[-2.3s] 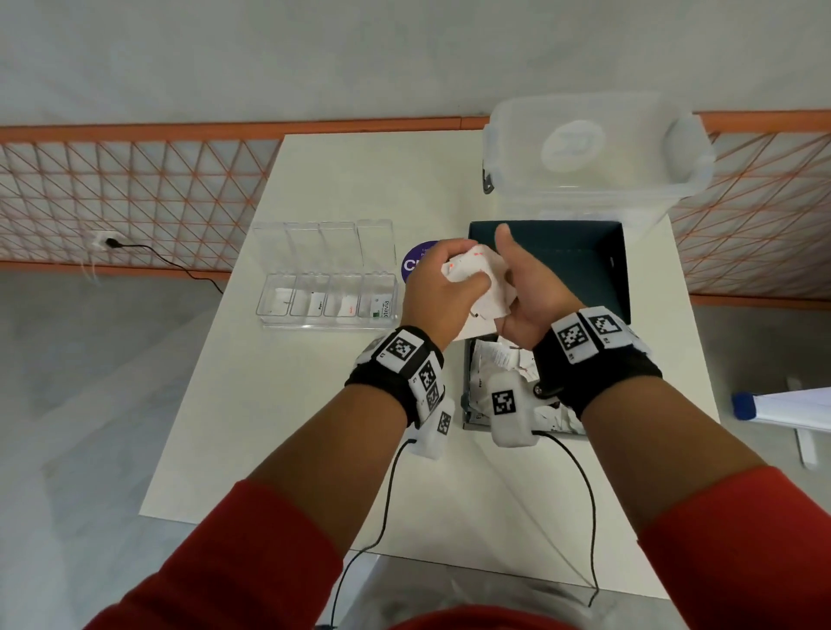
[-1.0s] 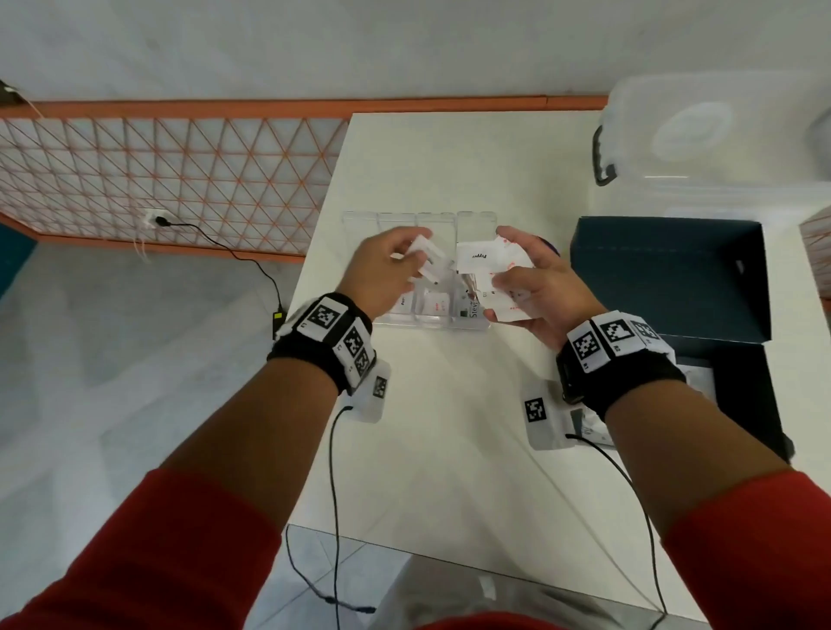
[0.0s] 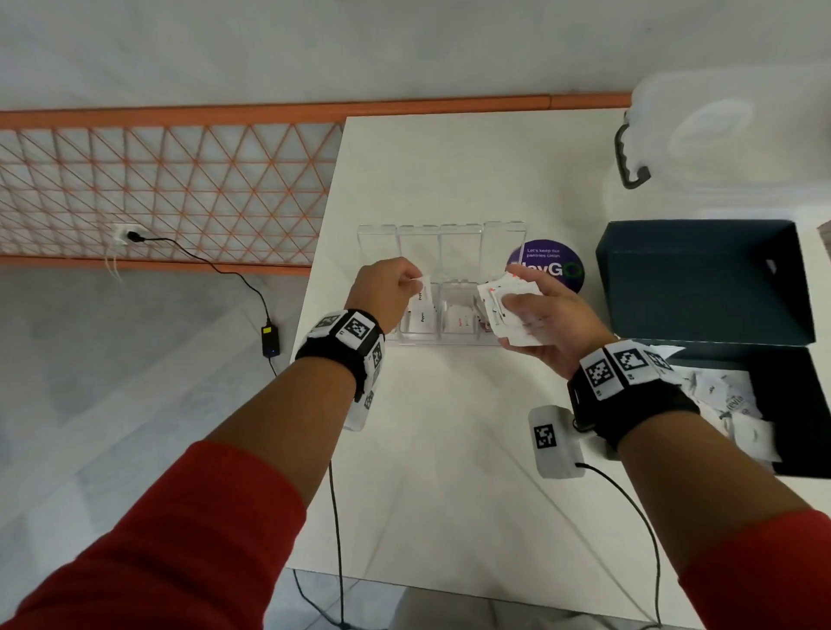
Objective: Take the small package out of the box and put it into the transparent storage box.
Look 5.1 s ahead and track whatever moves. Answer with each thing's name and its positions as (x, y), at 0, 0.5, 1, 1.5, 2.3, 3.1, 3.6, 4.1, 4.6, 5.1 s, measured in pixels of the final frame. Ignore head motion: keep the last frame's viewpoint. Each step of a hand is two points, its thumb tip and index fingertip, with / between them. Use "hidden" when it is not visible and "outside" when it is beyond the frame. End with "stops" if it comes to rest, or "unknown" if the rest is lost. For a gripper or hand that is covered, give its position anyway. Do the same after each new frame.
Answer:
bunch of small white packets: (512, 309) (518, 295) (506, 299) (503, 304) (523, 301) (509, 301) (510, 308) (513, 309) (524, 304) (535, 293)
small white packet with black print: hidden hidden hidden (492, 278) (424, 301) hidden hidden hidden hidden hidden
small white packet with red print: hidden hidden hidden hidden hidden hidden (496, 294) (479, 289) (485, 302) (474, 291)
left hand: (416, 278)/(417, 277) (419, 295)/(424, 296) (490, 285)/(476, 268) (471, 286)/(488, 268) (414, 275)/(421, 269) (473, 282)/(467, 282) (485, 295)/(474, 291) (474, 298)/(499, 273) (474, 293)/(487, 271) (457, 288)/(480, 270)
right hand: (501, 300)/(502, 268) (507, 285)/(508, 255) (493, 288)/(496, 254) (494, 304)/(493, 259) (516, 303)/(518, 261) (506, 304)/(503, 265) (493, 320)/(498, 271) (497, 302)/(505, 266) (508, 307)/(515, 263) (522, 296)/(526, 256)

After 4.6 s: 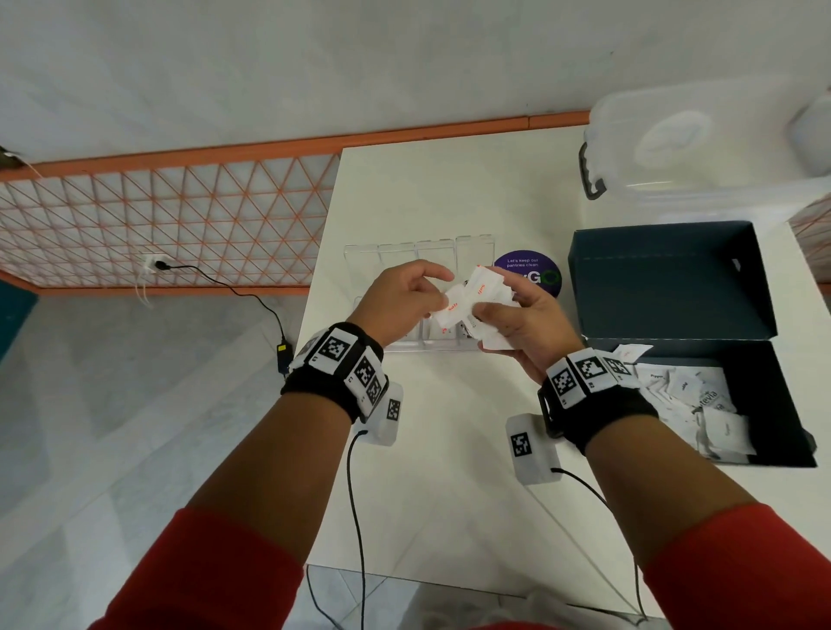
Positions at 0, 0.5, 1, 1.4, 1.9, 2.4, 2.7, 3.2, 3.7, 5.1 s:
bunch of small white packets: (487, 309) (500, 299) (505, 294) (504, 295) (474, 317) (486, 302) (484, 296) (498, 295) (497, 295) (470, 305)
small white packet with red print: (452, 308) (444, 299) (443, 321) (446, 327) hidden hidden hidden hidden hidden hidden
small white packet with red print: hidden (497, 279) (503, 275) (501, 276) (465, 296) (446, 306) (453, 309) (437, 310) (442, 325) hidden
small white packet with black print: hidden hidden hidden hidden hidden (483, 286) (483, 279) (502, 280) (500, 282) (429, 288)
left hand: (442, 301)/(452, 281) (429, 297)/(447, 280) (433, 306)/(439, 307) (439, 318)/(444, 314) (481, 285)/(478, 262) (444, 298)/(455, 279) (457, 312)/(442, 297) (435, 288)/(441, 289) (437, 304)/(450, 308) (426, 277)/(422, 270)
right hand: (472, 312)/(477, 272) (487, 302)/(491, 266) (493, 297)/(496, 263) (490, 298)/(495, 263) (463, 319)/(460, 282) (469, 301)/(475, 264) (470, 292)/(479, 257) (486, 289)/(496, 259) (485, 291)/(493, 262) (459, 300)/(464, 271)

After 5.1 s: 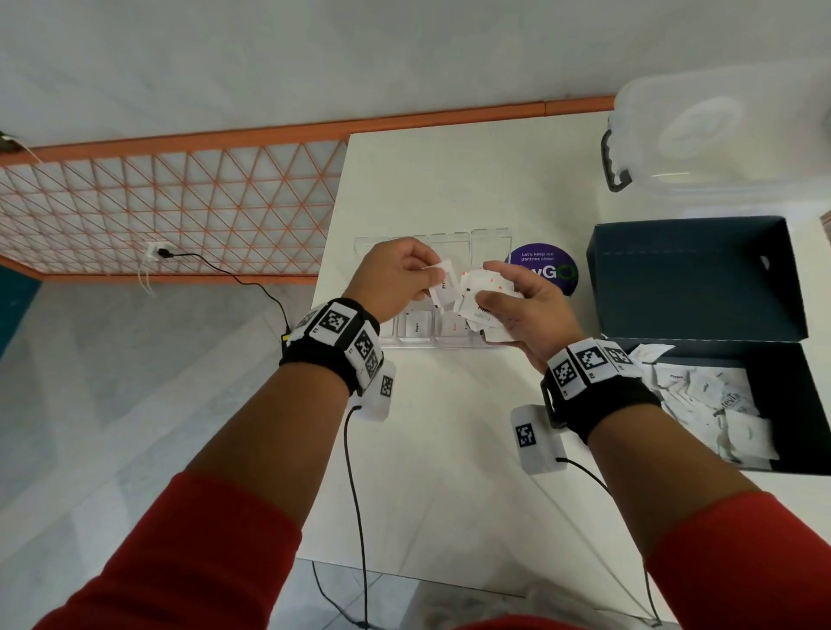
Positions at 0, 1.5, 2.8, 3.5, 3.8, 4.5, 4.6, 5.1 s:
bunch of small white packets: (487, 303) (478, 309) (499, 286) (477, 299) (479, 306) (489, 315) (493, 310) (517, 303)
small white packet with black print: hidden (465, 289) (417, 287) (422, 320) (415, 323) hidden hidden hidden
small white packet with red print: hidden hidden (485, 272) (465, 283) (468, 291) (454, 295) (454, 303) (443, 296)
left hand: (441, 273)/(437, 266) (456, 304)/(462, 270) (411, 275)/(420, 259) (415, 308)/(424, 306) (429, 284)/(430, 278) (437, 293)/(456, 272) (443, 301)/(459, 288) (433, 287)/(450, 265)
right hand: (475, 297)/(480, 267) (467, 302)/(473, 276) (485, 279)/(491, 251) (466, 293)/(467, 267) (468, 299)/(470, 274) (476, 304)/(478, 281) (480, 301)/(482, 276) (507, 292)/(511, 269)

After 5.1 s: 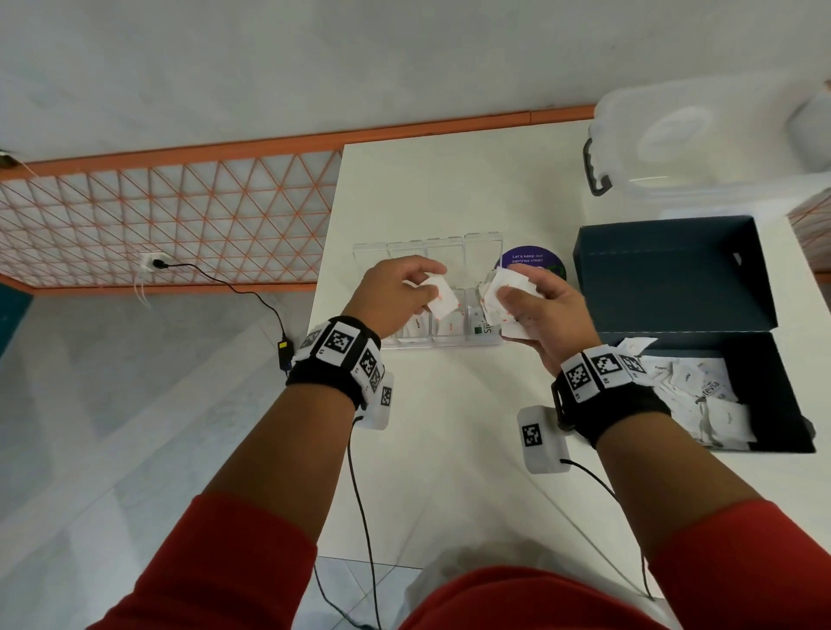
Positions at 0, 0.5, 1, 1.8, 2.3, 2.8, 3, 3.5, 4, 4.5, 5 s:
bunch of small white packets: (509, 301) (514, 305) (504, 304) (495, 324) (504, 319) (510, 316) (504, 318) (500, 324) (496, 306) (502, 303) (512, 306)
small white packet with red print: (440, 296) (449, 317) (453, 320) hidden hidden hidden hidden hidden hidden hidden hidden
small white packet with red print: hidden hidden hidden (462, 302) (442, 291) (452, 319) (451, 319) hidden hidden hidden hidden
small white packet with red print: hidden hidden hidden hidden (496, 306) (502, 303) (498, 305) (485, 307) (464, 298) (459, 280) (448, 309)
left hand: (430, 289)/(446, 267) (440, 298)/(447, 299) (456, 288)/(455, 276) (456, 304)/(454, 285) (430, 281)/(434, 277) (441, 305)/(447, 301) (451, 283)/(453, 281) (480, 314)/(474, 293) (459, 298)/(465, 269) (449, 275)/(447, 266) (436, 293)/(443, 289)
right hand: (499, 292)/(503, 270) (506, 294)/(509, 273) (495, 295)/(499, 273) (479, 319)/(478, 288) (495, 313)/(497, 284) (502, 311)/(505, 283) (498, 314)/(500, 285) (487, 316)/(489, 289) (484, 301)/(492, 275) (488, 303)/(497, 272) (499, 306)/(507, 277)

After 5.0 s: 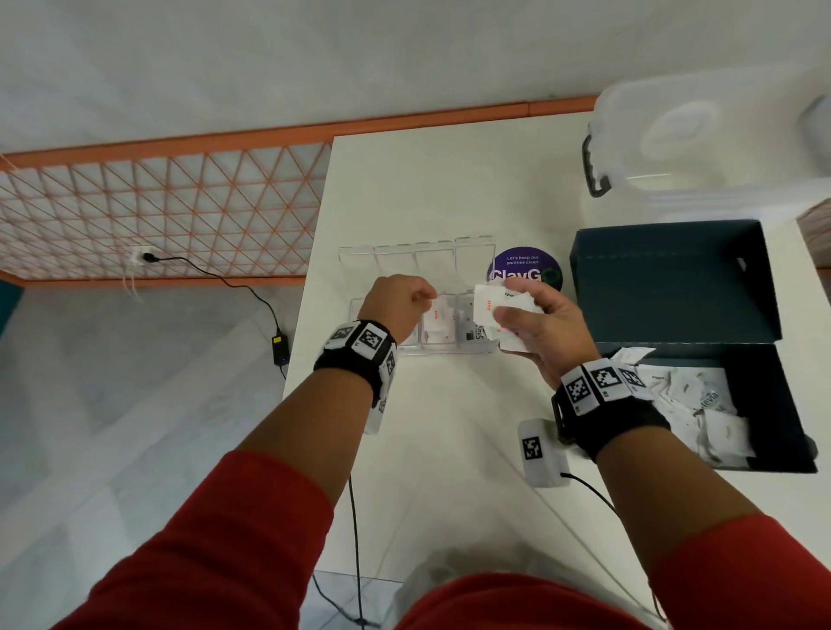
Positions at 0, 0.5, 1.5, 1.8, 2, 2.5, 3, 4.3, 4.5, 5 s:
bunch of small white packets: (504, 316) (496, 319) (492, 324) (485, 326) (483, 327) (491, 321) (490, 324) (483, 334) (484, 331) (488, 321)
small white packet with red print: (490, 305) (482, 310) (477, 314) (468, 317) (462, 317) (439, 315) (442, 324) (434, 335) hidden hidden
small white packet with red print: hidden hidden hidden hidden hidden hidden hidden (448, 303) (460, 321) (431, 307)
left hand: (425, 299)/(433, 295) (424, 310)/(438, 305) (433, 323)/(447, 301) (463, 295)/(460, 288) (460, 310)/(459, 296) (427, 296)/(433, 295) (429, 312)/(439, 296) (425, 299)/(444, 291) (441, 319)/(461, 292) (421, 315)/(436, 279)
right hand: (491, 316)/(499, 285) (485, 319)/(493, 289) (480, 324)/(489, 296) (473, 325)/(481, 295) (469, 325)/(477, 296) (479, 321)/(486, 293) (476, 326)/(483, 298) (484, 336)/(473, 301) (484, 334)/(473, 297) (491, 330)/(484, 295)

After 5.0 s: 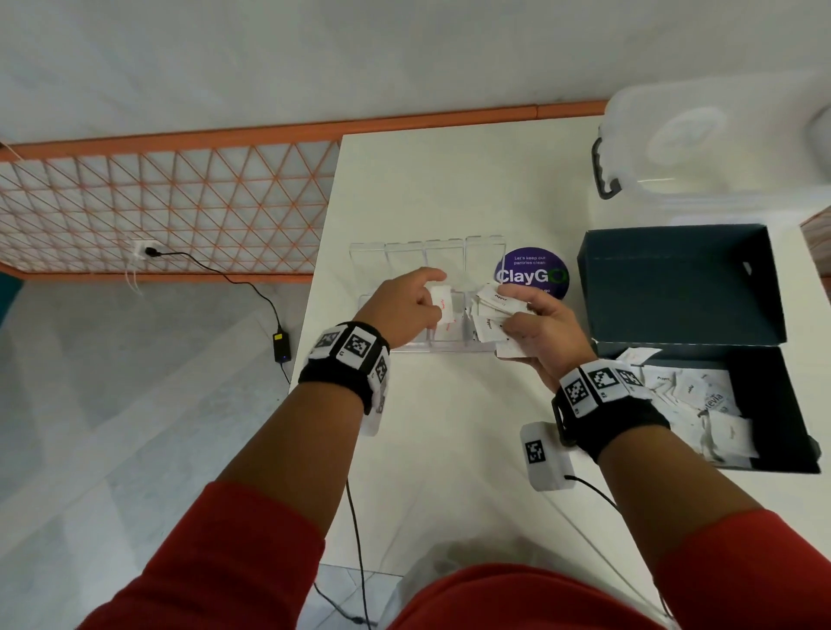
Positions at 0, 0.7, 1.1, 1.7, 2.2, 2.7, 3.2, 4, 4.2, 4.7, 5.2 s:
bunch of small white packets: (499, 318) (501, 321) (499, 324) (494, 328) (490, 323) (478, 324) (482, 331) (484, 333) (481, 336) stops
small white packet with red print: (441, 304) (454, 322) hidden hidden hidden hidden hidden hidden hidden hidden hidden
small white packet with black print: hidden hidden hidden hidden hidden (440, 314) (405, 315) (414, 322) stops
small white packet with black print: hidden hidden hidden hidden hidden hidden hidden hidden hidden (454, 314) (417, 295)
left hand: (432, 311)/(447, 277) (439, 315)/(442, 305) (450, 325)/(457, 322) (491, 317)/(490, 284) (484, 308)/(471, 298) (449, 291)/(455, 286) (398, 298)/(401, 297) (410, 326)/(395, 333) (406, 316)/(398, 320) (465, 333)/(480, 300) (408, 280)/(414, 273)
right hand: (501, 327)/(495, 293) (504, 330)/(498, 295) (502, 334)/(494, 299) (496, 335)/(490, 313) (487, 312)/(488, 288) (476, 312)/(472, 295) (477, 318)/(474, 301) stops

